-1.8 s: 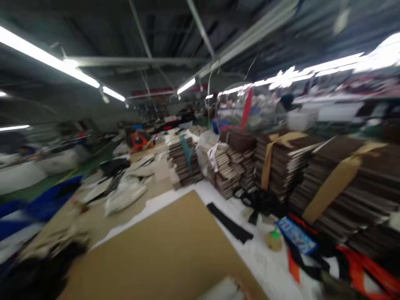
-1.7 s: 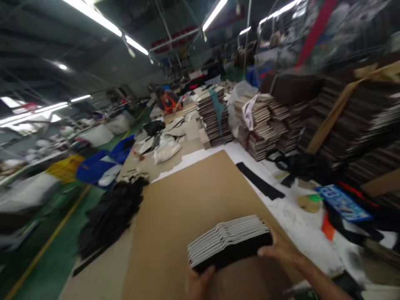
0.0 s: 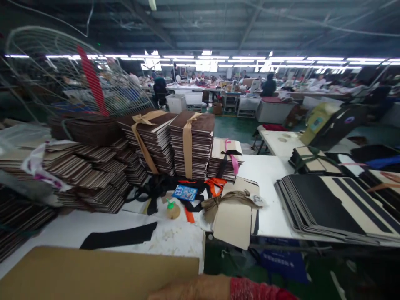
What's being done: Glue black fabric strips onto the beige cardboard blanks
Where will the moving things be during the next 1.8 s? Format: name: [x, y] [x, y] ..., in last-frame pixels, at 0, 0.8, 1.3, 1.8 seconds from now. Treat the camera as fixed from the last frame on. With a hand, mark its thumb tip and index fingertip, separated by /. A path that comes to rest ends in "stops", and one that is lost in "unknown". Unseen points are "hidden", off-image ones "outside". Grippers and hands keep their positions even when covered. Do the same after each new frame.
stack of black-faced boards: hidden [238, 252] [279, 201] [268, 199]

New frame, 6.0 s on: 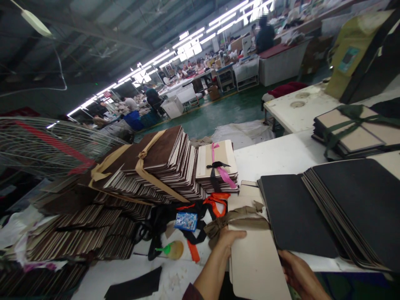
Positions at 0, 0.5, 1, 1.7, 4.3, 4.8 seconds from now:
stack of beige cardboard blanks: [255, 254] [249, 270] outside outside hidden hidden
olive fabric tie: [236, 218] [236, 218] [236, 218] [211, 244] hidden hidden
small white plastic wrapper: hidden [268, 243] [256, 247] [255, 218] hidden hidden
left hand: [247, 235]/[242, 227] [242, 279]/[238, 266] outside/[233, 289] outside unknown
right hand: [273, 253]/[277, 259] [280, 262]/[282, 269] [258, 261]/[258, 261] [236, 221]/[230, 221] unknown

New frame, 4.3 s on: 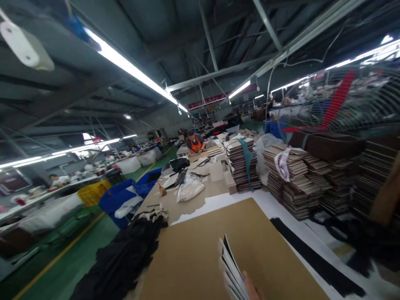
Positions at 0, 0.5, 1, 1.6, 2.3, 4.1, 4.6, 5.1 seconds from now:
stack of beige cardboard blanks: hidden hidden outside outside outside [188, 264] stops
beige cardboard blank: hidden hidden hidden outside outside [244, 210] stops

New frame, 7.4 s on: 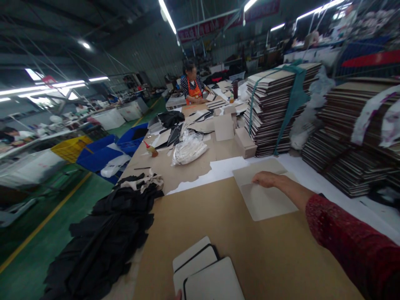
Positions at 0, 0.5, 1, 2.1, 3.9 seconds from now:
beige cardboard blank: [212, 284] [212, 284] [212, 284] outside [295, 226]
right hand: [249, 177]/[251, 177] [252, 185]/[252, 182] [254, 240]/[247, 235] outside [270, 204]/[273, 204]

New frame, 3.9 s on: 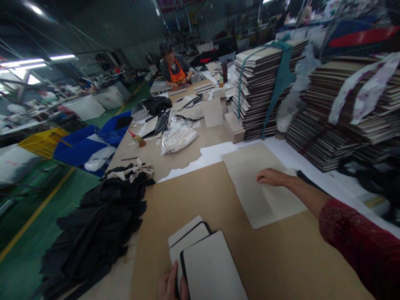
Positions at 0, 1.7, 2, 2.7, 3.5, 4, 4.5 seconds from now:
beige cardboard blank: [212, 270] [294, 237] [296, 236] [292, 234] stops
black-backed beige cardboard blank: hidden [218, 289] [218, 289] [218, 289] outside outside outside
right hand: [255, 183]/[258, 184] [311, 239]/[311, 238] [313, 242]/[314, 241] [323, 268]/[332, 262] outside unknown

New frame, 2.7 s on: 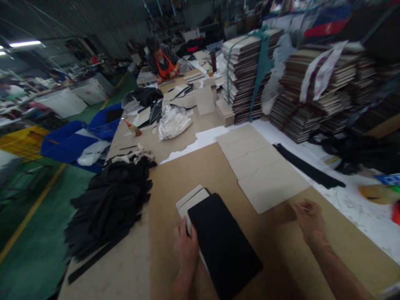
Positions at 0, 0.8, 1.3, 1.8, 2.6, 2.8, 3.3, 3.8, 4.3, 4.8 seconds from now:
black-backed beige cardboard blank: [224, 243] [224, 247] [273, 250] [364, 254] [294, 209] [293, 209] [293, 208] [292, 207] [290, 210] [290, 210]
black-backed beige cardboard blank: hidden hidden [220, 238] [220, 238] [220, 238] [220, 238] [220, 238] [220, 238] [228, 246] [231, 250]
right hand: [290, 202]/[297, 200] [234, 236]/[238, 233] unknown

